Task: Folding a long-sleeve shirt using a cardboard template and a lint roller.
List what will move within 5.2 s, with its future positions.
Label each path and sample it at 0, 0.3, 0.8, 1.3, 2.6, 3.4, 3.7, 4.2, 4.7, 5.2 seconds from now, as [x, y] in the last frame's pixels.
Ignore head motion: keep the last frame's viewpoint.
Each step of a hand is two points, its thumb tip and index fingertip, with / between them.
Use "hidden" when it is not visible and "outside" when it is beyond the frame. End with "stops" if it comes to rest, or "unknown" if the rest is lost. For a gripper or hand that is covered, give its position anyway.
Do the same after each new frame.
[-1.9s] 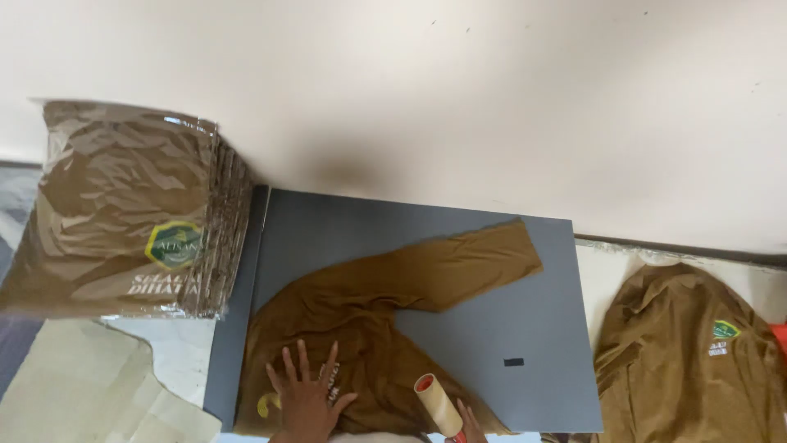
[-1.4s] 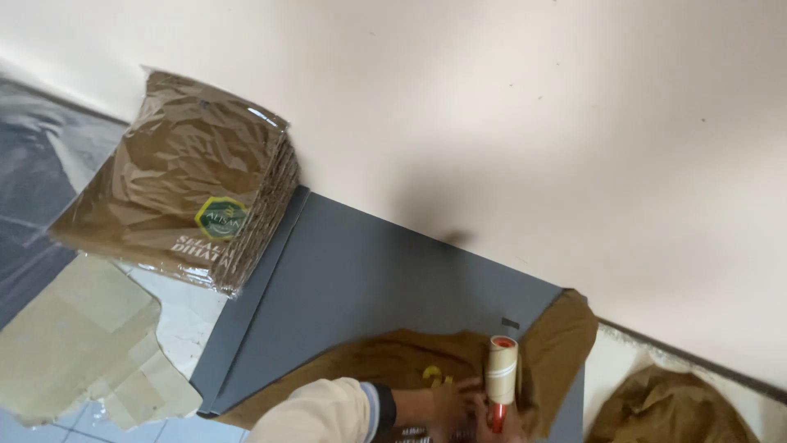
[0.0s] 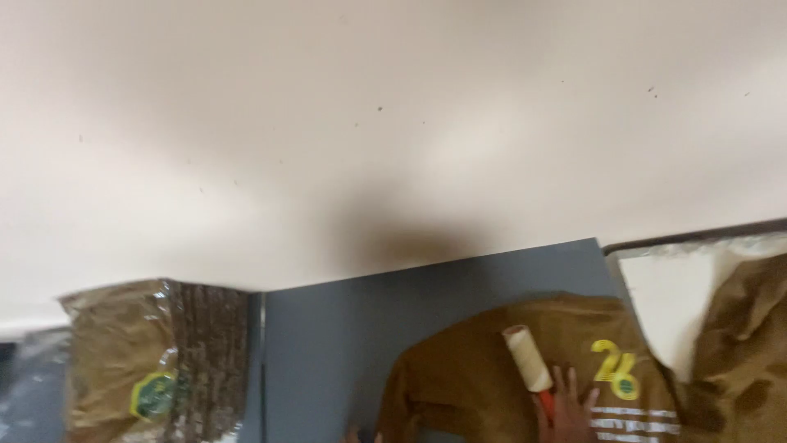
brown long-sleeve shirt: [566, 381] [568, 381] [579, 381] outside outside outside outside outside outside outside
red-handled lint roller: [531, 369] [529, 358] [522, 353] [511, 394] [338, 441] [306, 433] [503, 353] [360, 415] [389, 437] outside
left hand: [380, 418]/[350, 407] [378, 437]/[362, 429] [331, 409]/[316, 377] outside/[294, 428] outside/[263, 402] outside/[260, 409] outside/[274, 407] outside/[278, 417] outside/[273, 407] outside/[268, 408]
right hand: [535, 389]/[556, 363] [542, 391]/[557, 373] [527, 381]/[542, 367] [505, 432]/[518, 442] outside outside [509, 392]/[531, 414] outside outside outside

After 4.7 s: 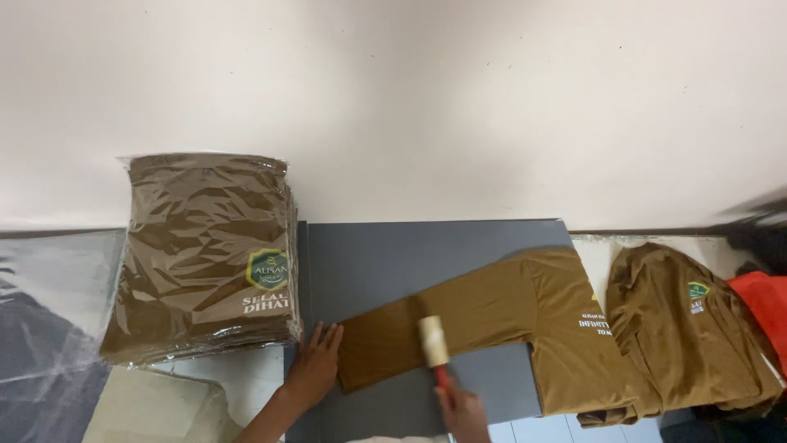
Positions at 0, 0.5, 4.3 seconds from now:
brown long-sleeve shirt: [572, 345] [572, 350] [688, 348]
red-handled lint roller: [435, 351] [515, 349] hidden
left hand: [336, 360]/[338, 326] [351, 365]/[337, 325] [400, 269]/[393, 263]
right hand: [438, 390]/[444, 376] [510, 380]/[515, 386] [664, 326]/[660, 316]

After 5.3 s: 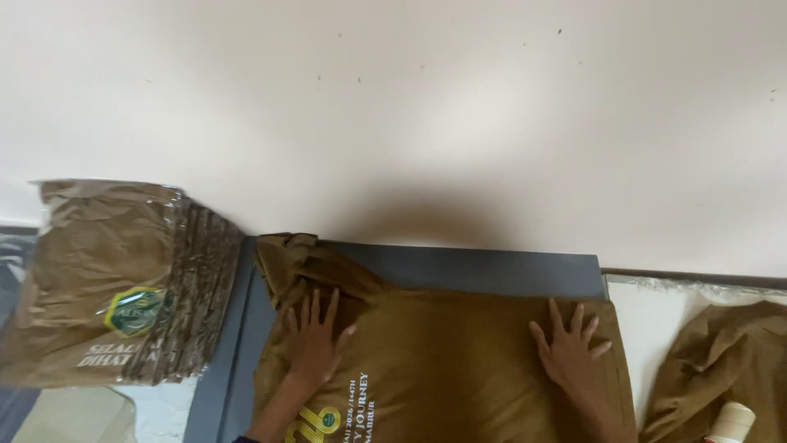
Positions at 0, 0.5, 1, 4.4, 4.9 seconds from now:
brown long-sleeve shirt: [449, 375] [442, 376] [442, 380] [361, 325] [361, 325]
cardboard folding template: [80, 418] [80, 418] [80, 418] [421, 404] [305, 429]
left hand: [350, 330]/[328, 296] [329, 302]/[313, 276] [316, 352]/[290, 324] outside outside
right hand: [534, 331]/[554, 305] [524, 311]/[548, 282] [524, 355]/[547, 326] unknown

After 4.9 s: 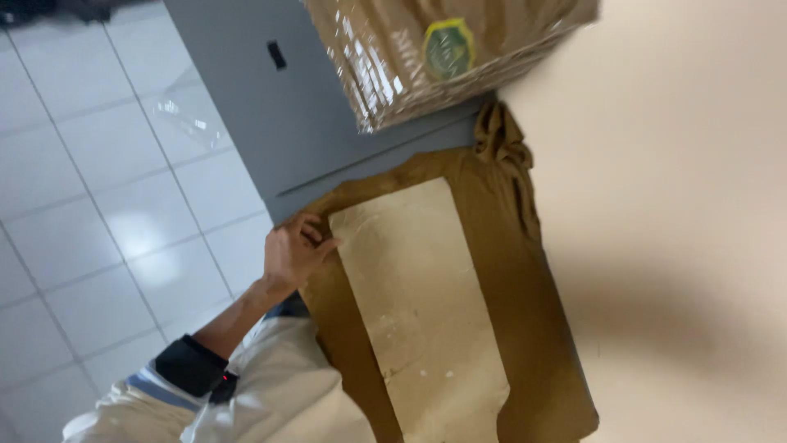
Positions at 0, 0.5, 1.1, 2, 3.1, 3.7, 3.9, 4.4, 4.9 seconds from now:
brown long-sleeve shirt: [492, 295] [492, 295] [492, 295] [492, 295] [492, 295] [540, 320] [546, 320] [552, 325] [451, 324]
cardboard folding template: [424, 320] [404, 256] [446, 309] [439, 316] [441, 316] [435, 310] [464, 354] [467, 353] [432, 300]
left hand: [336, 246]/[316, 226] [342, 222]/[329, 211] [361, 244]/[334, 227] [363, 239]/[327, 228] [366, 238]/[328, 224] [352, 229]/[342, 218] [343, 256]/[330, 241] [354, 240]/[346, 208] [355, 227]/[338, 202]

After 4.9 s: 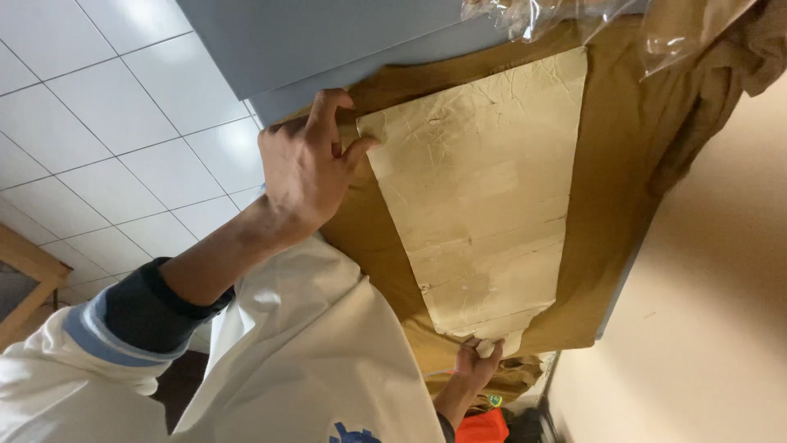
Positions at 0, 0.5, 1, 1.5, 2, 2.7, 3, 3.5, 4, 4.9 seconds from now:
brown long-sleeve shirt: [596, 197] [596, 197] [596, 197] [596, 197] [596, 197] [596, 197] [596, 197] [596, 197] [596, 197] [511, 287]
cardboard folding template: [480, 212] [485, 193] [503, 184] [490, 194] [490, 196] [486, 229] [484, 229] [478, 227] [476, 237] [469, 232]
left hand: [378, 143]/[344, 105] [404, 133]/[377, 119] [416, 148]/[400, 139] [381, 150]/[361, 142] [371, 154]/[342, 135] [358, 163]/[345, 134] [342, 125]/[325, 106] [325, 78]/[298, 63] [334, 131]/[313, 133] [356, 178]/[336, 148]
right hand: [505, 339]/[502, 329] [531, 317]/[528, 314] [541, 295]/[531, 298] [468, 326]/[492, 318] [496, 368]/[503, 377] [456, 388]/[458, 396] [495, 338]/[495, 334] [470, 316]/[470, 311] [454, 303]/[453, 310] [481, 361]/[478, 361]

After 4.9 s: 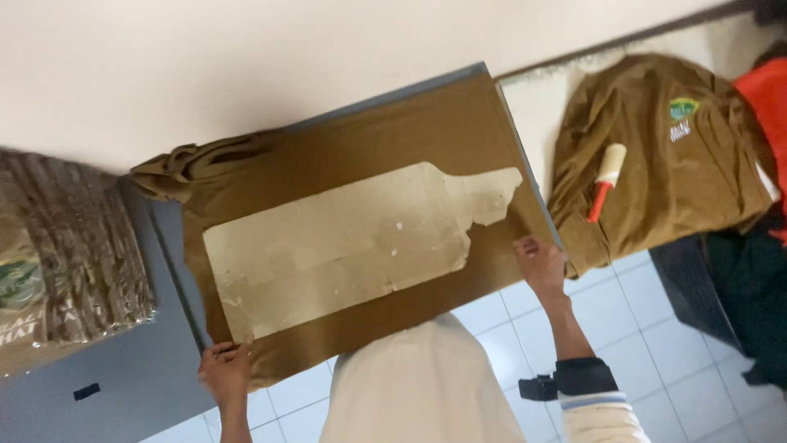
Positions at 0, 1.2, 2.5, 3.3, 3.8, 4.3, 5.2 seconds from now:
brown long-sleeve shirt: [363, 240] [371, 239] [360, 262] [355, 269] [362, 261] stops
left hand: [251, 342]/[232, 348] [245, 402]/[241, 410] [265, 418]/[264, 411] [270, 365]/[202, 342] [275, 356]/[218, 331] [268, 346]/[220, 324] [276, 347]/[229, 326]
right hand: [516, 245]/[521, 246] [578, 279]/[579, 261] [557, 314]/[554, 308] [447, 313]/[461, 266] [442, 306]/[450, 261] [444, 300]/[451, 256] [455, 292]/[464, 254]

